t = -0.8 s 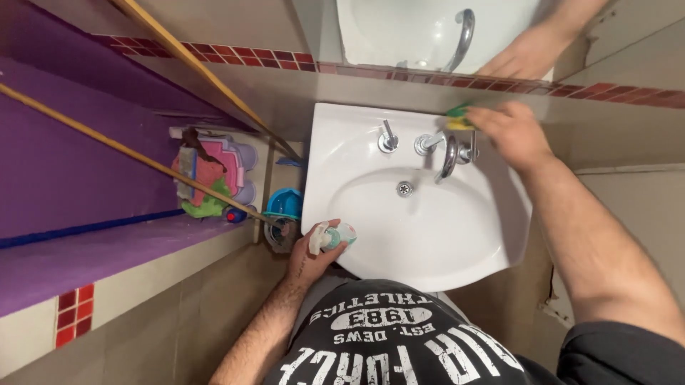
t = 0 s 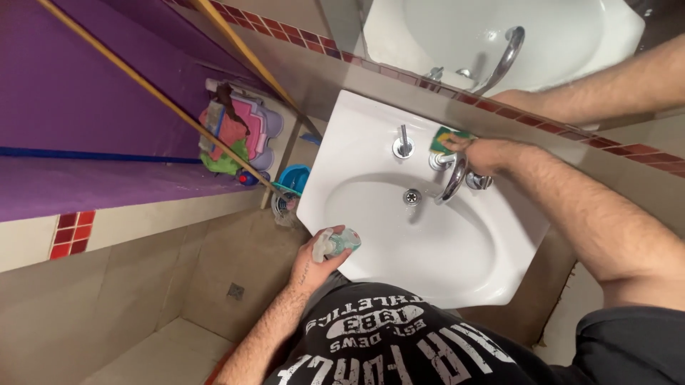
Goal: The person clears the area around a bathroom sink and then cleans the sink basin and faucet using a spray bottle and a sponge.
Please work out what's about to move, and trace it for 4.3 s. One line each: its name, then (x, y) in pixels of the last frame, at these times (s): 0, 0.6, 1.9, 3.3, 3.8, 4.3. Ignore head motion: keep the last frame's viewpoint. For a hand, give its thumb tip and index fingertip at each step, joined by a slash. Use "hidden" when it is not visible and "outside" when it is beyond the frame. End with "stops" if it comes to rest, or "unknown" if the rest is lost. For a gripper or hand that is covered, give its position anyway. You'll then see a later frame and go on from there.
green and yellow sponge: (448, 141) (476, 149) (496, 182) (479, 208) (435, 293) (529, 195)
clear bottle with teal liquid: (337, 244) (349, 243) (354, 250) (367, 263) (361, 260) (324, 210)
left hand: (350, 252)/(339, 227) (362, 251)/(354, 228) (365, 263)/(356, 234) (376, 277)/(371, 249) (372, 273)/(366, 244) (336, 219)/(324, 195)
right hand: (463, 163)/(442, 145) (471, 156)/(475, 156) (491, 198)/(493, 180) (498, 217)/(480, 211) (448, 300)/(435, 297) (533, 210)/(528, 198)

